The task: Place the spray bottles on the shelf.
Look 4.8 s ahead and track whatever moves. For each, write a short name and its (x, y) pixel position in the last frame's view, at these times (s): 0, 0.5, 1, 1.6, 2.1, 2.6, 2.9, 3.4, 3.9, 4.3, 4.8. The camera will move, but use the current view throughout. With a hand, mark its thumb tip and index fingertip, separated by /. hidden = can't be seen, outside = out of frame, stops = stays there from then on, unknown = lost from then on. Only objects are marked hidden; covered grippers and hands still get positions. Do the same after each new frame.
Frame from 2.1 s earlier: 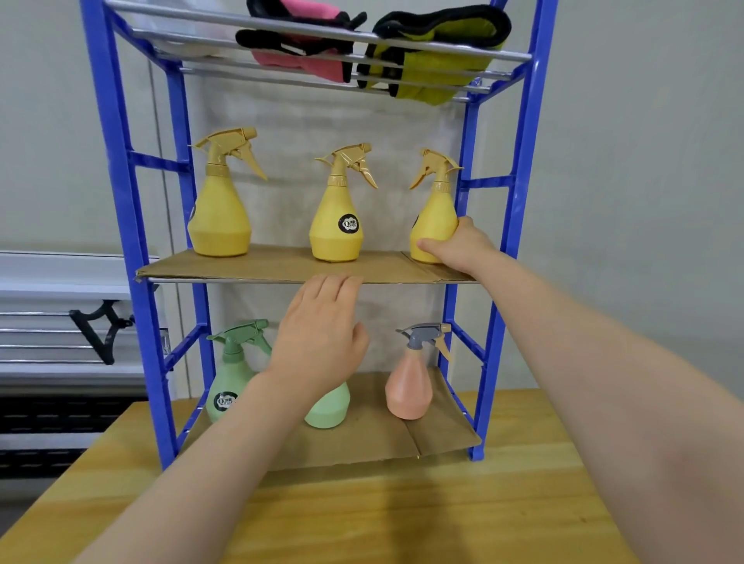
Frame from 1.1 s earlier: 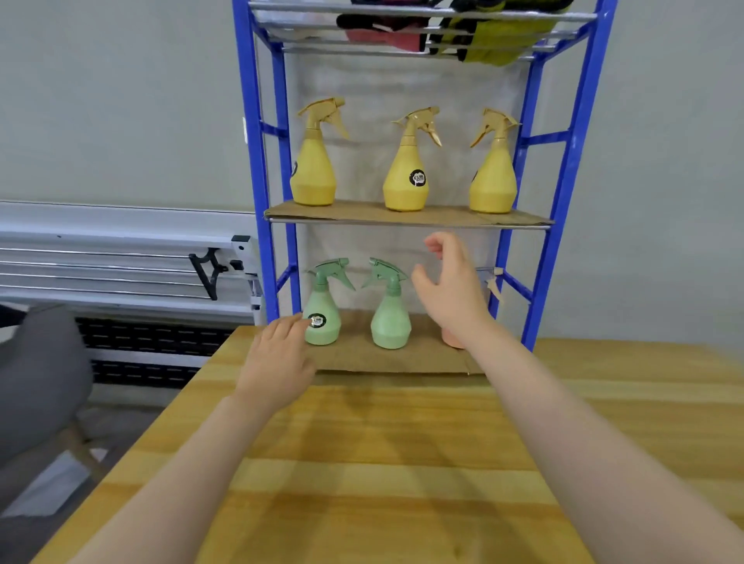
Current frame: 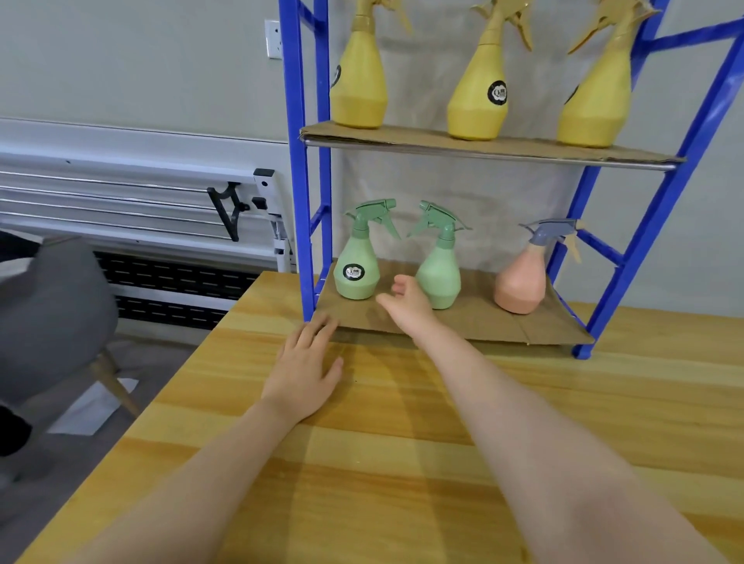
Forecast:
green spray bottle: (357, 258) (357, 258) (341, 254) (346, 258) stops
left hand: (340, 357)/(334, 318) (342, 360)/(335, 317) (342, 358)/(334, 315) (342, 358)/(336, 315) (341, 358)/(335, 314) (342, 358)/(335, 314) (341, 358)/(335, 314) (339, 359)/(333, 315) (386, 345)/(377, 307) (413, 360)/(402, 317) (412, 359)/(403, 319)
right hand: (378, 296)/(395, 277) (343, 283)/(364, 252) (322, 269)/(344, 243) (341, 246)/(349, 238) (329, 247)/(356, 237) (328, 246)/(355, 234) (325, 250)/(357, 235) (396, 280)/(402, 261) (431, 252)/(459, 248) (432, 237)/(457, 242) (438, 239)/(451, 241)

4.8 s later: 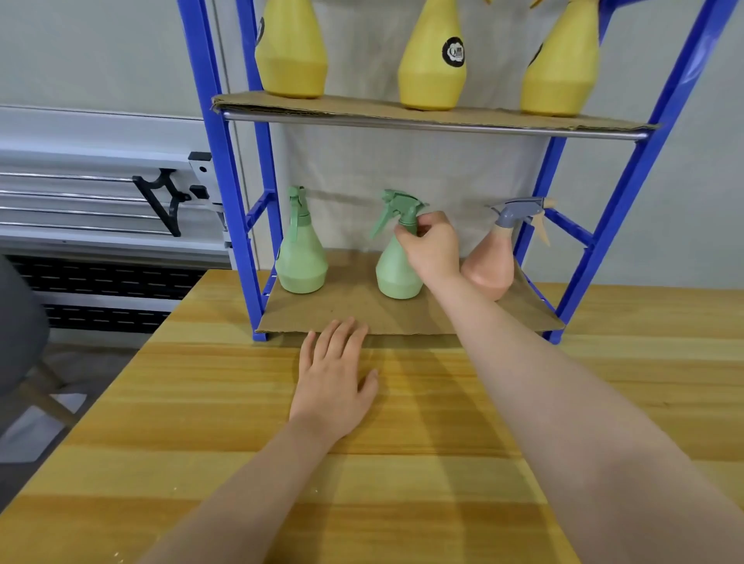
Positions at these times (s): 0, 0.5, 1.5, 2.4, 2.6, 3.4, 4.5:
pink spray bottle: (492, 261) (492, 261) (492, 261) (492, 261) (489, 259) (499, 260) (505, 271)
left hand: (374, 363)/(362, 318) (374, 363)/(363, 317) (373, 361)/(364, 319) (459, 372)/(442, 324) (458, 370)/(442, 323) (456, 371)/(441, 325) (450, 368)/(439, 326)
right hand: (398, 226)/(412, 227) (406, 229)/(404, 221) (448, 270)/(451, 247) (501, 248)/(516, 232) (484, 259)/(498, 229) (487, 241)/(511, 236) (494, 295)/(525, 275)

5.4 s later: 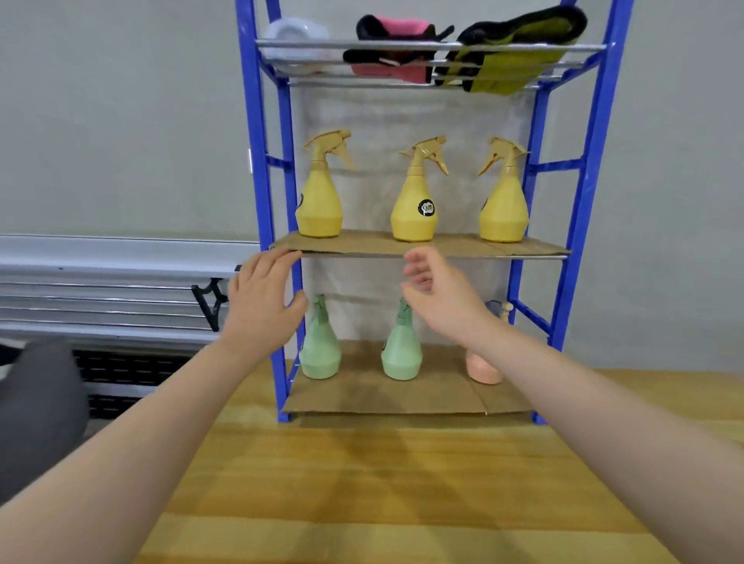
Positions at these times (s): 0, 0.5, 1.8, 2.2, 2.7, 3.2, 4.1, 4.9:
left hand: (301, 291)/(297, 255) (283, 277)/(289, 237) (276, 271)/(291, 246) (275, 272)/(291, 247) (276, 273)/(291, 246) (276, 275)/(291, 246) (336, 276)/(339, 234) (370, 288)/(382, 252)
right hand: (405, 286)/(404, 262) (350, 217)/(365, 202) (296, 199)/(339, 192) (298, 195)/(336, 189) (297, 198)/(330, 185) (297, 200)/(331, 184) (443, 211)/(441, 193) (414, 197)/(434, 182)

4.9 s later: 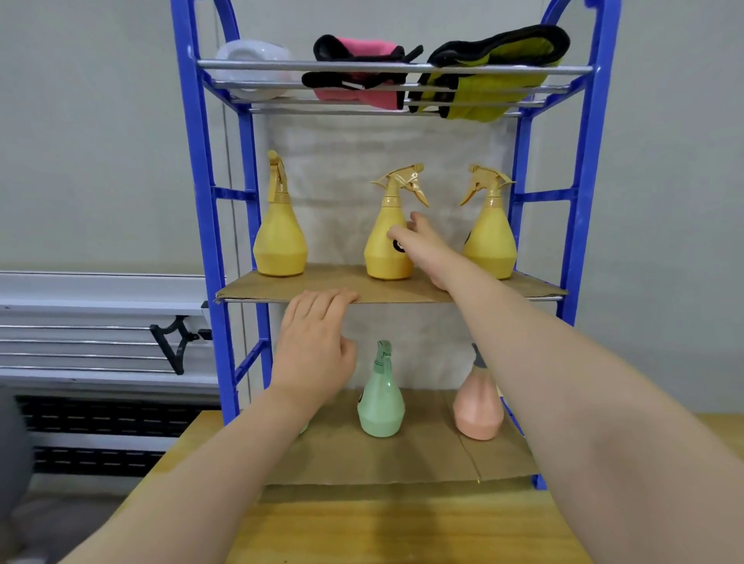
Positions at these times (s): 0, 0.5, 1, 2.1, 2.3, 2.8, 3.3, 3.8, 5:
left hand: (337, 339)/(351, 297) (337, 340)/(350, 298) (338, 340)/(351, 298) (337, 342)/(352, 300) (334, 340)/(350, 300) (343, 327)/(353, 292) (406, 338)/(414, 299) (420, 335)/(426, 306) (419, 334)/(425, 310)
right hand: (389, 232)/(412, 214) (370, 230)/(385, 222) (385, 218)/(403, 216) (360, 229)/(396, 217) (360, 230)/(407, 213) (403, 253)/(443, 226) (487, 237)/(503, 212) (466, 230)/(515, 212) (475, 245)/(502, 221)

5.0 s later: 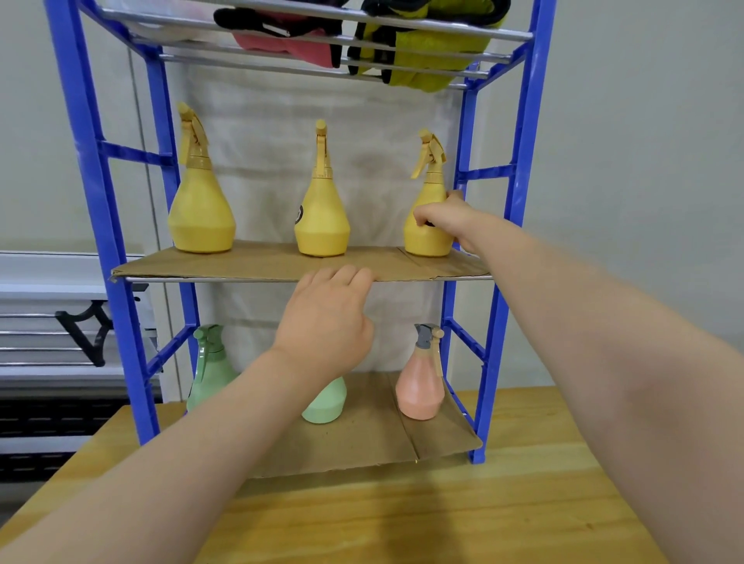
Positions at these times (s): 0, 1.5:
right hand: (418, 223)/(446, 199) (402, 229)/(437, 205)

